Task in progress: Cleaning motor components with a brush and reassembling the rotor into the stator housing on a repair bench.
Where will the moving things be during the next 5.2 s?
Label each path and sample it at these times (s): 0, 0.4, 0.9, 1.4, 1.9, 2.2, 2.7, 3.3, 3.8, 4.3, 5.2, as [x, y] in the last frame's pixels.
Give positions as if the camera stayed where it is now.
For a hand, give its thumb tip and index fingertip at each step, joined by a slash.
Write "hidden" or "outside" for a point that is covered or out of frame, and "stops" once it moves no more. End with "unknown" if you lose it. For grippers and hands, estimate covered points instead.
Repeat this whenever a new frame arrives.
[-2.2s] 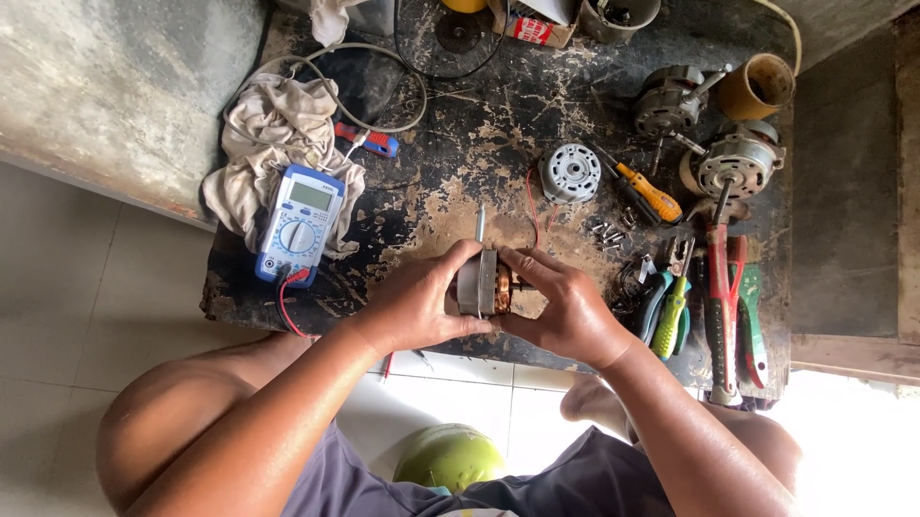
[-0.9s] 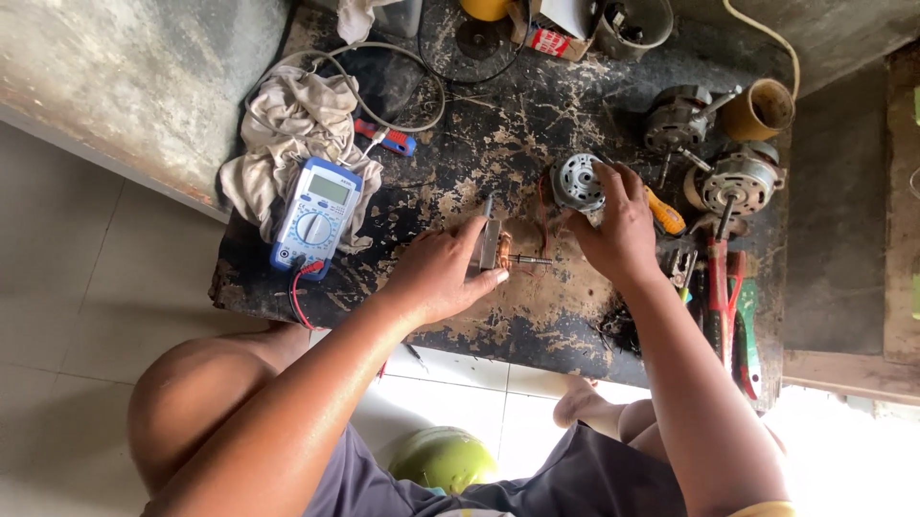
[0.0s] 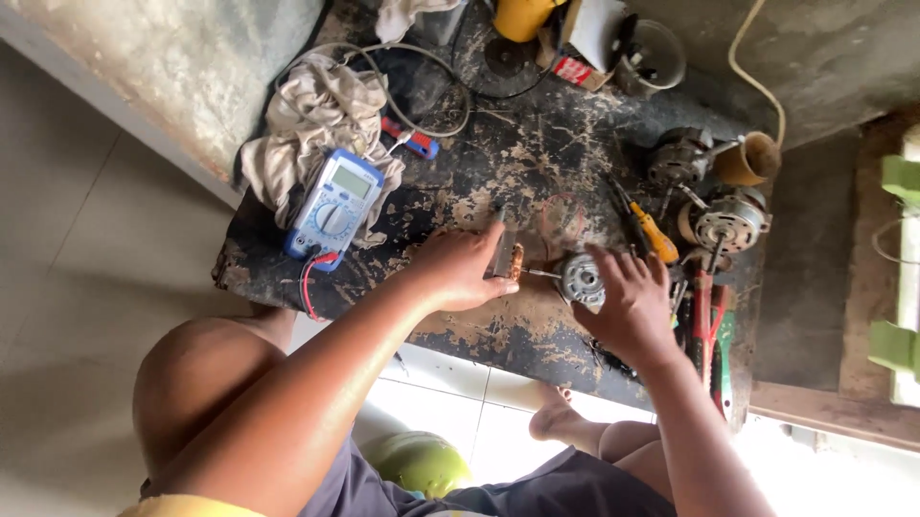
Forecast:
motor body with copper windings and shaft: [499, 260] [499, 261] [477, 244] [489, 259] [493, 269] stops
silver perforated motor end cover: [584, 279] [619, 281] [587, 291] stops
thin red wire: [546, 223] [546, 223] [546, 223] [546, 223] [546, 223] [546, 223] [596, 238] [589, 227] [514, 204] [489, 224] [473, 248]
left hand: [509, 288]/[497, 227] [518, 278]/[499, 235] [493, 262]/[486, 219] [509, 277]/[499, 232] [530, 311]/[507, 241] [444, 207]/[439, 177] [476, 185]/[474, 179] [515, 179]/[517, 175] [489, 175]/[492, 176] [460, 203]/[468, 211] [486, 208]/[500, 225]
right hand: [575, 307]/[587, 244] [604, 310]/[641, 252] [572, 320]/[587, 260] [565, 257]/[571, 235] [592, 239]/[595, 208] [598, 245]/[597, 218] [611, 263]/[608, 249] [591, 213]/[599, 212] [585, 168]/[590, 155] [644, 161]/[644, 147] [506, 220]/[513, 174]

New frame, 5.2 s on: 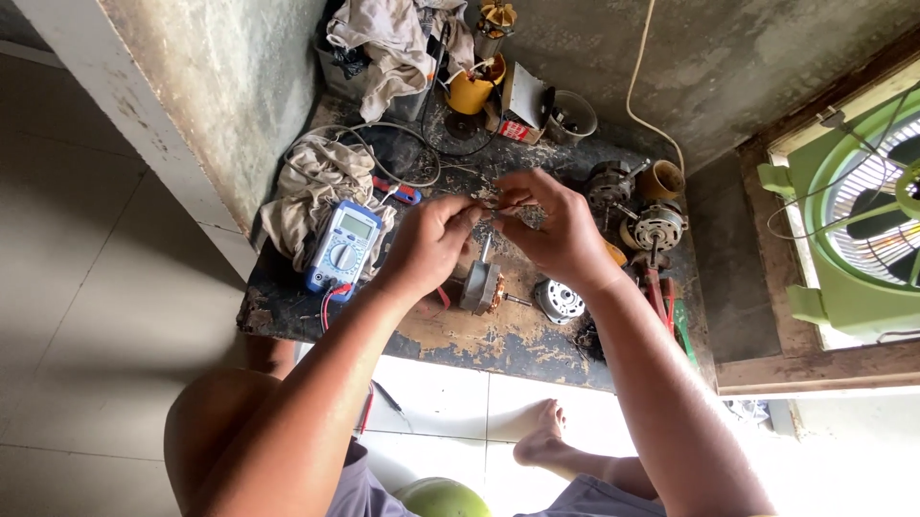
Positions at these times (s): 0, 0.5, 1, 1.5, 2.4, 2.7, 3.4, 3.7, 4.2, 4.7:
thin red wire: [486, 210] [485, 208] [508, 223] [507, 238] [512, 231] [504, 226] [503, 253] [505, 251] [510, 247] [522, 250]
left hand: [478, 214]/[489, 227] [464, 206]/[469, 223] [469, 226]/[474, 237] [464, 237]/[470, 254] [480, 234]/[476, 259] [468, 222]/[476, 241] [467, 247]/[493, 250] [473, 259]/[490, 275] [476, 244]/[483, 231] [485, 240]/[500, 240]
right hand: [494, 220]/[494, 185] [516, 226]/[512, 223] [529, 221]/[526, 217] [497, 230]/[492, 224] [492, 231]/[486, 224] [529, 207]/[528, 210] [486, 255]/[482, 255] [489, 247]/[487, 248] [489, 248]/[485, 251] [503, 248]/[492, 258]

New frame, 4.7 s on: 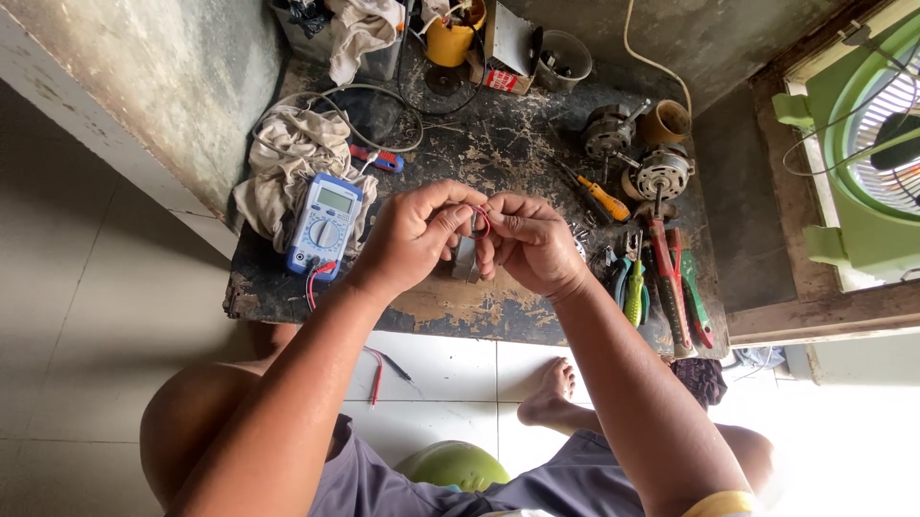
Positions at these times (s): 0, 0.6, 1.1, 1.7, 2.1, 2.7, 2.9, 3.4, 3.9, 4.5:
thin red wire: [482, 214] [472, 211] [465, 215] [462, 220] [463, 224] [462, 215] [461, 201] [456, 194] [448, 206] [434, 187]
left hand: [467, 204]/[483, 202] [456, 199]/[466, 208] [457, 208]/[463, 218] [456, 215]/[461, 229] [447, 225]/[456, 221] [446, 208]/[452, 213] [444, 192]/[459, 185] [449, 191]/[465, 182] [449, 212]/[466, 180] [426, 194]/[448, 165]
right hand: [490, 211]/[478, 223] [486, 200]/[470, 211] [475, 224]/[477, 213] [466, 221]/[464, 222] [473, 236]/[469, 232] [483, 227]/[477, 223] [475, 227]/[473, 223] [450, 213]/[452, 205] [459, 219]/[457, 220] [450, 204]/[447, 211]

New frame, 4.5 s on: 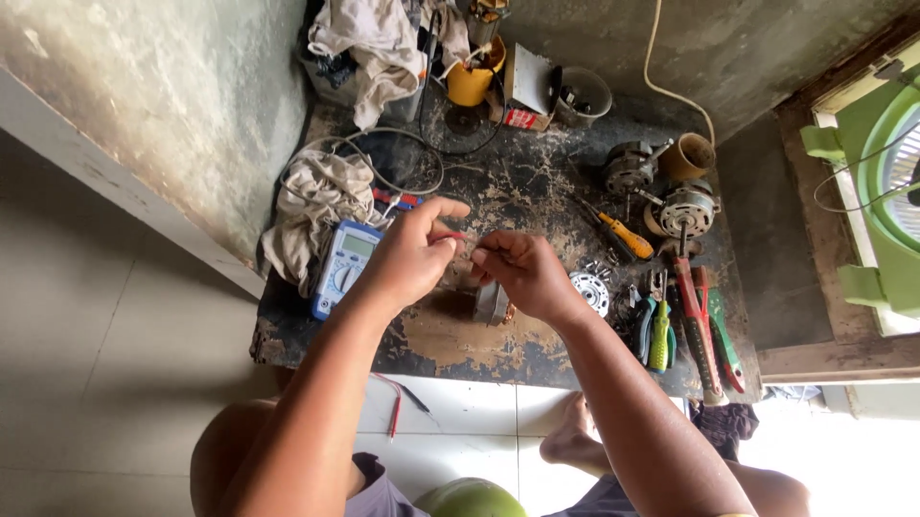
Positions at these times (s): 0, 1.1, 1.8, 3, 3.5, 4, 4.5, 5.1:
silver perforated motor end cover: [588, 294] [588, 294] [588, 294] [590, 284] [593, 276] [561, 299] [552, 305] [553, 307]
thin red wire: [457, 238] [550, 89] [565, 89] stops
left hand: [449, 247]/[470, 216] [428, 160]/[411, 144] [461, 231]/[448, 203] [500, 331]/[517, 266] [491, 331]/[507, 264] [491, 327]/[505, 256] [493, 328]/[505, 260] [486, 329]/[497, 264]
right hand: [473, 254]/[469, 261] [564, 78]/[559, 93] [602, 257]/[599, 248] [585, 305]/[584, 259] [595, 310]/[591, 245] [567, 329]/[552, 273] [560, 331]/[543, 273] [556, 335]/[550, 278]

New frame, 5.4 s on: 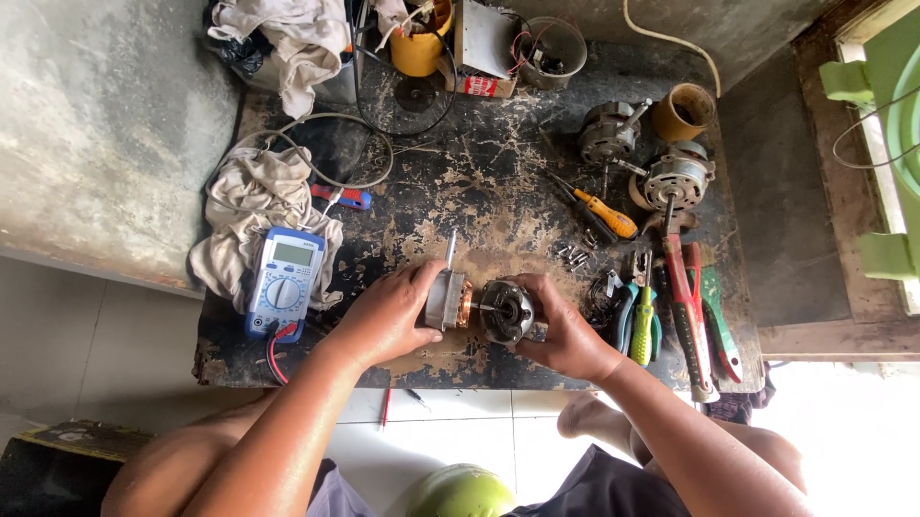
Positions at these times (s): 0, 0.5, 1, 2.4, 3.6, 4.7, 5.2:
motor body with copper windings and shaft: [448, 300] [447, 299] [448, 299] [446, 287] [461, 275] [453, 253] [483, 259]
silver perforated motor end cover: [506, 310] [508, 312] [503, 313] [490, 291] [496, 280] [478, 273] [493, 289]
left hand: [438, 336]/[447, 264] [440, 338]/[447, 265] [441, 337]/[448, 265] [456, 328]/[446, 260] [487, 321]/[472, 243] [485, 288]/[437, 204] [494, 316]/[468, 204]
right hand: [513, 342]/[508, 279] [513, 339]/[510, 279] [511, 331]/[499, 289] [499, 312]/[483, 255] [507, 309]/[498, 239] [506, 289]/[529, 232] [511, 296]/[502, 221]

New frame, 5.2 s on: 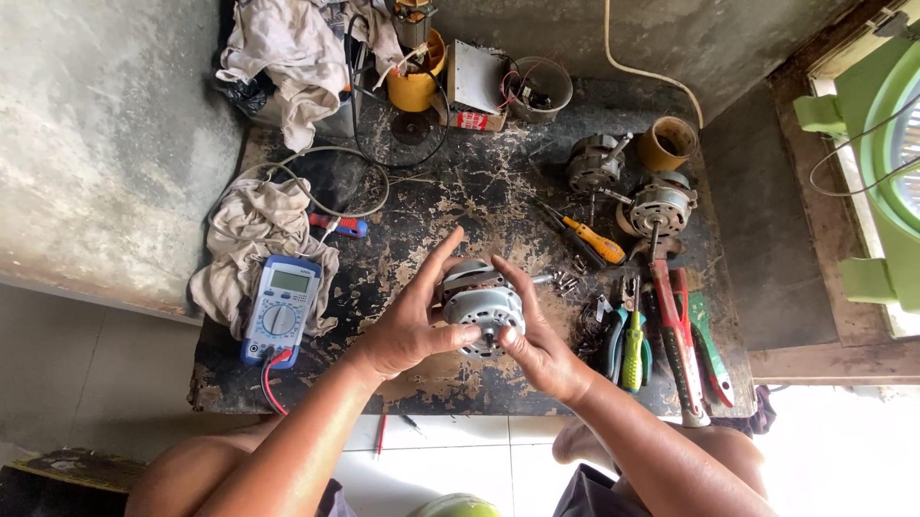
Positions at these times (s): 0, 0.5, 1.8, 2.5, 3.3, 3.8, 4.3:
left hand: [483, 340]/[459, 232] [496, 340]/[476, 238] [491, 338]/[465, 232] [499, 324]/[461, 228] [503, 320]/[474, 241] [503, 320]/[487, 246] [488, 335]/[489, 253]
right hand: [498, 321]/[491, 248] [525, 301]/[494, 255] [545, 276]/[500, 274] [543, 275]/[497, 268] [542, 276]/[497, 271] [547, 272]/[499, 271] [523, 277]/[483, 269]

